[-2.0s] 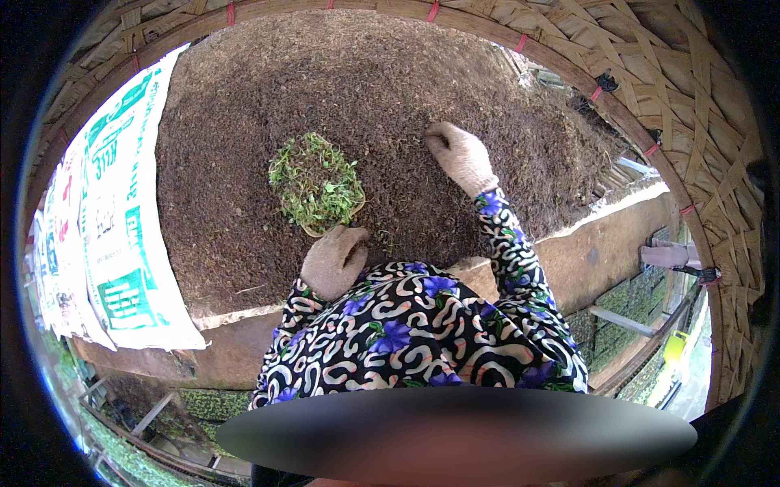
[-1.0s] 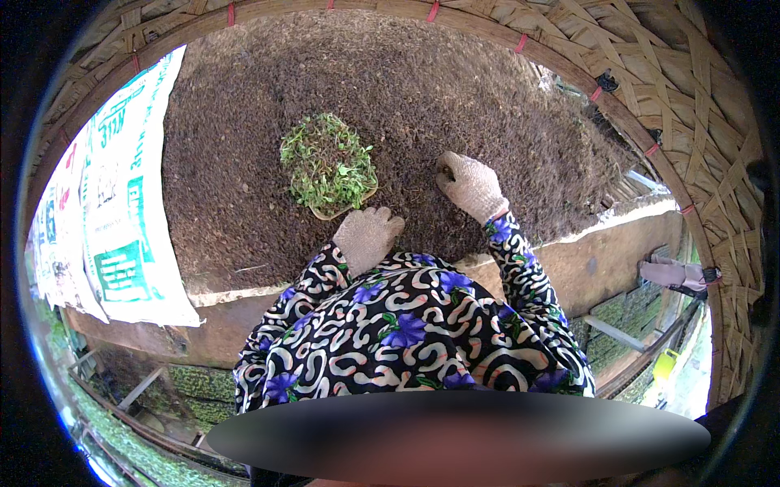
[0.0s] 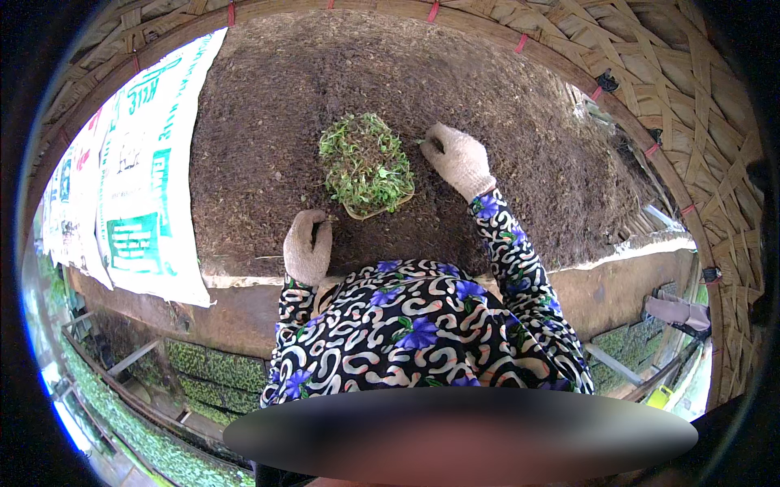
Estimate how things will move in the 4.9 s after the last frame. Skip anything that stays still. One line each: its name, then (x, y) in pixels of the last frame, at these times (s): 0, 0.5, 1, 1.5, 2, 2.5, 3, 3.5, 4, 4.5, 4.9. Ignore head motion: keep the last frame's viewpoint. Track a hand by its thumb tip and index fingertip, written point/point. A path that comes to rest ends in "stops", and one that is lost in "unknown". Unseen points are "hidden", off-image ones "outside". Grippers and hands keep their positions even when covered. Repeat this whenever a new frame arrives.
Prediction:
left hand: (322, 226)/(320, 217) (315, 220)/(312, 213) (319, 219)/(314, 211) (321, 220)/(316, 212) (322, 218)/(316, 208) (321, 217)/(315, 209) (315, 220)/(312, 211) (349, 198)/(347, 186) (314, 204)/(304, 181) (292, 217)/(280, 200) (297, 217)/(285, 201)
right hand: (425, 145)/(431, 137) (368, 98)/(370, 89) (383, 64)/(388, 58) (343, 87)/(347, 82) (329, 101)/(338, 89) (380, 80)/(384, 78) (385, 145)/(378, 125) (504, 137)/(507, 126) (496, 97)/(508, 94) (525, 107)/(533, 109) (524, 90)/(534, 96)

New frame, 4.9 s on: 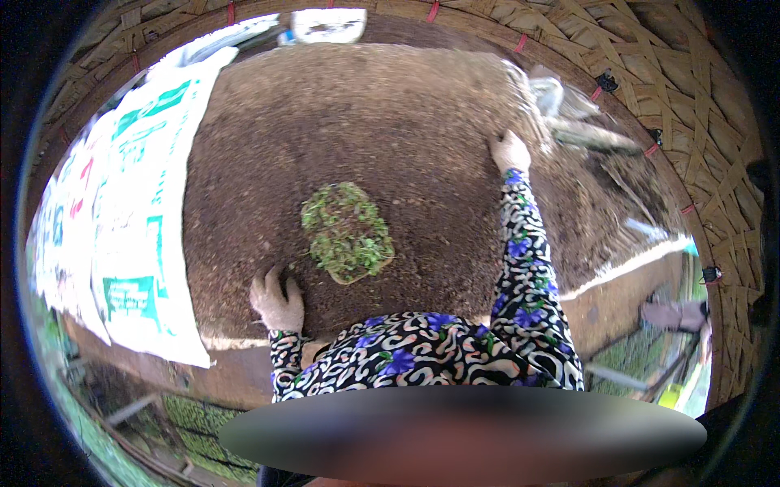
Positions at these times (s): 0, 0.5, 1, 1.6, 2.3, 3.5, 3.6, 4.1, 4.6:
left hand: (287, 281)/(275, 266) (298, 279)/(285, 263) (299, 273)/(286, 259) (301, 268)/(292, 255) (252, 306)/(244, 293) (251, 281)/(242, 268) (254, 280)/(246, 268) stops
right hand: (491, 136)/(501, 139) (467, 155)/(472, 150) (432, 208)/(432, 201) (365, 253)/(361, 245) (312, 261)/(312, 252) (288, 293)/(291, 281) (283, 284)/(285, 272) (263, 248)/(267, 237) (253, 274)/(256, 265)

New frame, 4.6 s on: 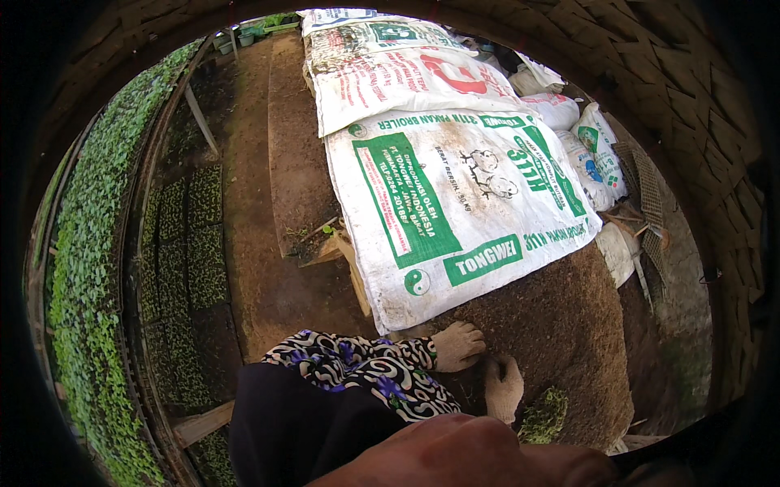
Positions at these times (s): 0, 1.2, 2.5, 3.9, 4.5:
left hand: (475, 359)/(478, 348) (467, 366)/(476, 357) (465, 359)/(478, 342) (463, 353)/(475, 338) (461, 347)/(472, 334)
right hand: (494, 365)/(497, 362) (544, 330)/(557, 325) (540, 349)/(543, 348) (489, 401)/(494, 397) (545, 454)/(549, 452)

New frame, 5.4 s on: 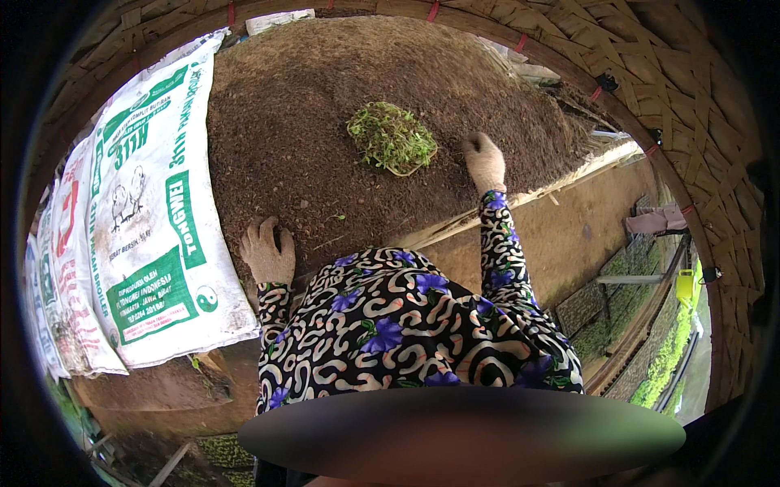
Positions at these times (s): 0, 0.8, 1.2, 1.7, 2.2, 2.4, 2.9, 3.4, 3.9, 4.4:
small basket of green seedlings: (392, 139) (392, 139) (392, 139) (392, 139) (392, 139) (392, 139) (392, 139) (391, 139) (417, 136) (457, 132)
right hand: (465, 142)/(470, 138) (443, 125)/(444, 120) (482, 122)/(491, 119) (460, 122)/(467, 116) (462, 109)/(467, 106) (460, 115)/(466, 112) (453, 98)/(455, 94) (433, 135)/(436, 128) (458, 137)/(462, 131) (499, 130)/(506, 127)

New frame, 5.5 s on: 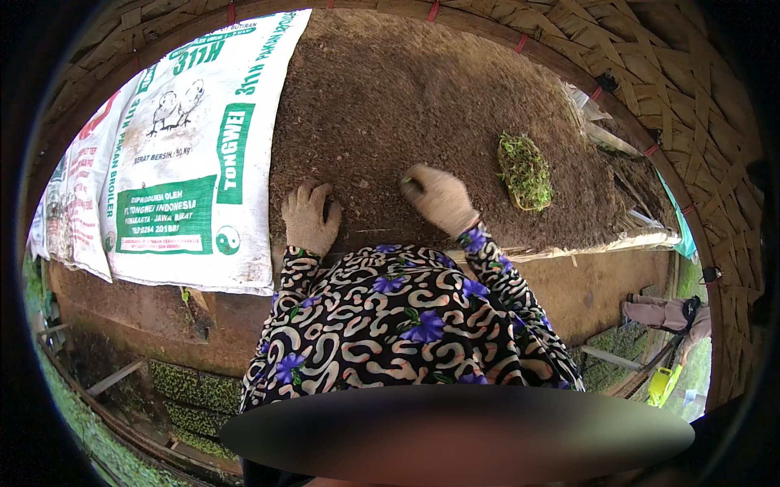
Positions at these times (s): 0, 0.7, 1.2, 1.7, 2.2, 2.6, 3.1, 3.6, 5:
left hand: (333, 206)/(324, 186) (333, 206)/(324, 187) (347, 200)/(338, 174) (336, 118)/(321, 92) (403, 173)/(410, 150) (346, 115)/(346, 96) (339, 115)/(336, 103) (342, 117)/(338, 104) (345, 123)/(340, 106)
right hand: (408, 189)/(409, 178) (548, 164)/(558, 158) (389, 174)/(385, 147) (435, 80)/(442, 72) (400, 71)/(400, 65) (372, 52)/(376, 47) (338, 34)/(345, 22) (356, 19)/(360, 12) (343, 6)/(349, 5)

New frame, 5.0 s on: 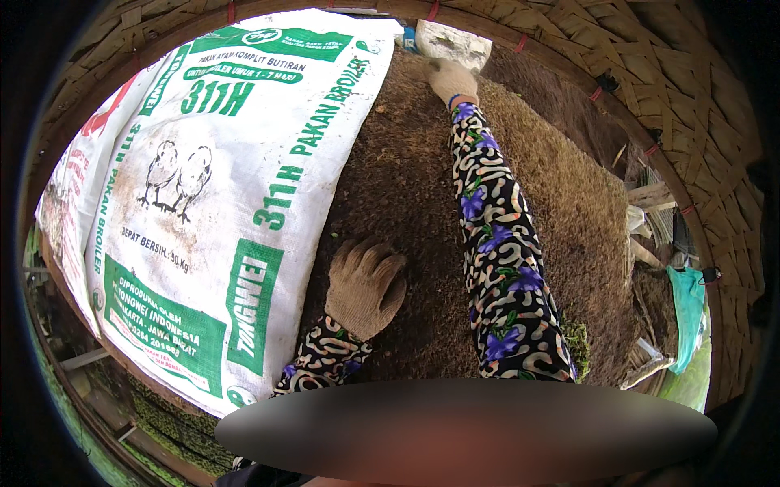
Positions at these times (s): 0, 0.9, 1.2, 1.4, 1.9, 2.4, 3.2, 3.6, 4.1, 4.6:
right hand: (427, 66)/(434, 64) (399, 149)/(405, 145) (482, 143)/(488, 140) (523, 142)/(534, 137) (514, 164)/(521, 159) (410, 250)/(400, 222) (431, 212)/(433, 198) (458, 199)/(464, 189) (413, 189)/(418, 177) (514, 201)/(516, 198)

